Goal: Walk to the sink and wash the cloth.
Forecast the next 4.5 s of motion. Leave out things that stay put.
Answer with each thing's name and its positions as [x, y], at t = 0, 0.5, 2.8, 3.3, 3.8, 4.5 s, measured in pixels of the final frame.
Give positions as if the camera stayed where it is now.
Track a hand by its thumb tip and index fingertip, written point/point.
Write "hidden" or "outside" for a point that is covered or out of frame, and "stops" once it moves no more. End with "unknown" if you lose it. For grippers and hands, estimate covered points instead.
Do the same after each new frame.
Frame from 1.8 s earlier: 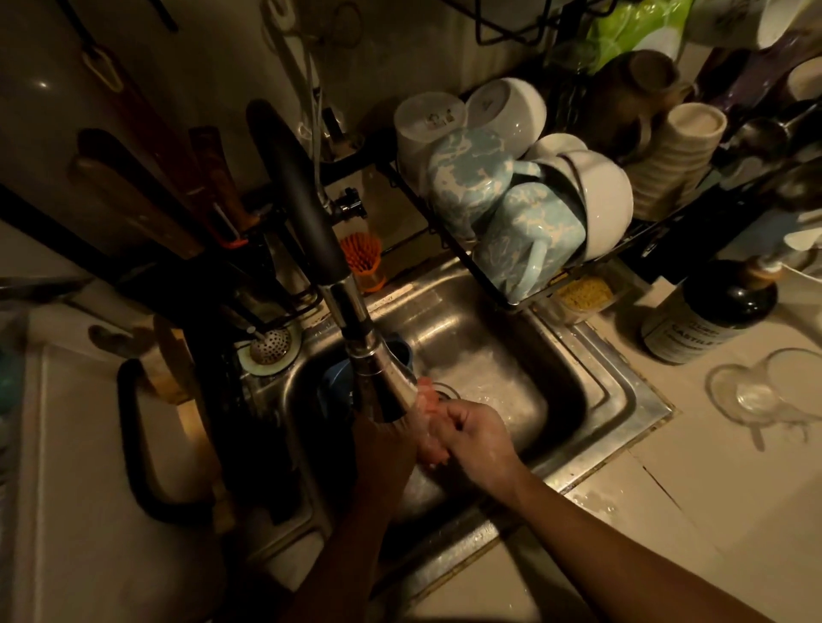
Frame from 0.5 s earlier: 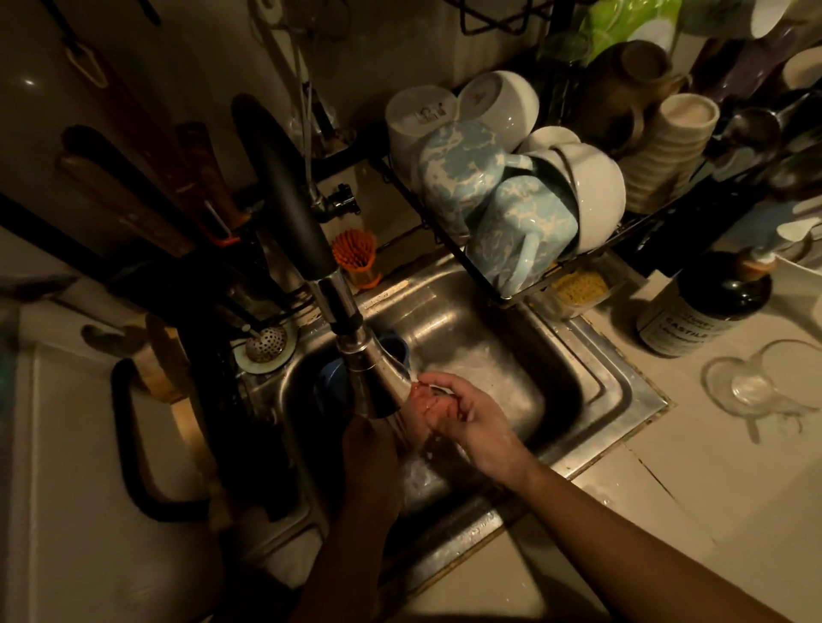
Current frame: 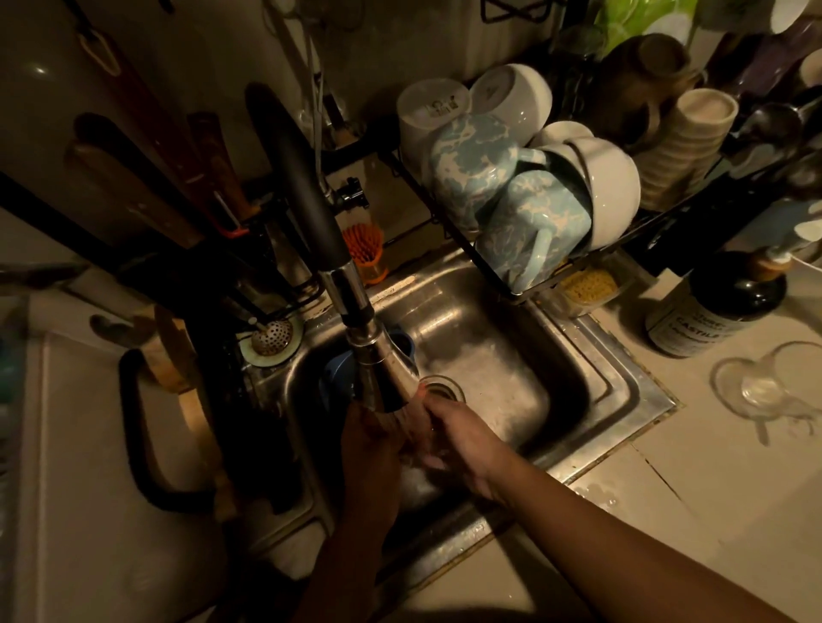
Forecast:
orange-red cloth: [419, 430] [426, 410] [441, 396] [445, 402] [447, 409] [445, 412]
left hand: [419, 419]/[396, 393] [401, 433]/[397, 413] unknown
right hand: [416, 392]/[401, 420] [407, 418]/[412, 419] [435, 382]/[424, 369] [447, 414]/[426, 378] [446, 390]/[436, 379] [441, 412]/[437, 414]

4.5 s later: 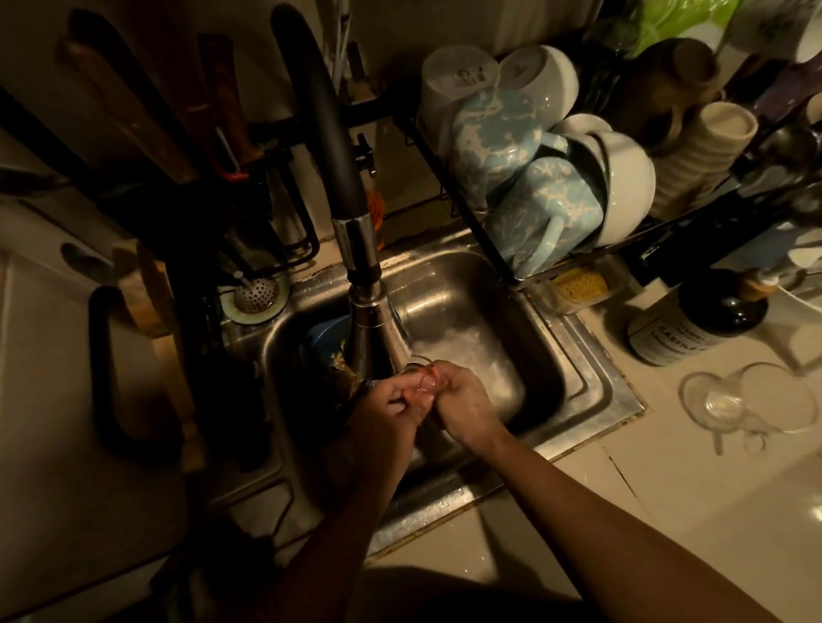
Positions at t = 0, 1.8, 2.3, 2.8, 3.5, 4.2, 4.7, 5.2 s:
orange-red cloth: [426, 390] [417, 397] [435, 401] [423, 389] [432, 390] [416, 384] [417, 382] [448, 384]
right hand: [422, 390]/[418, 391] [426, 397]/[419, 385] [423, 395]/[408, 385] [437, 400]/[428, 397] [436, 379]/[414, 383] [417, 378]/[404, 380] [421, 380]/[407, 369] [466, 360]/[446, 375]

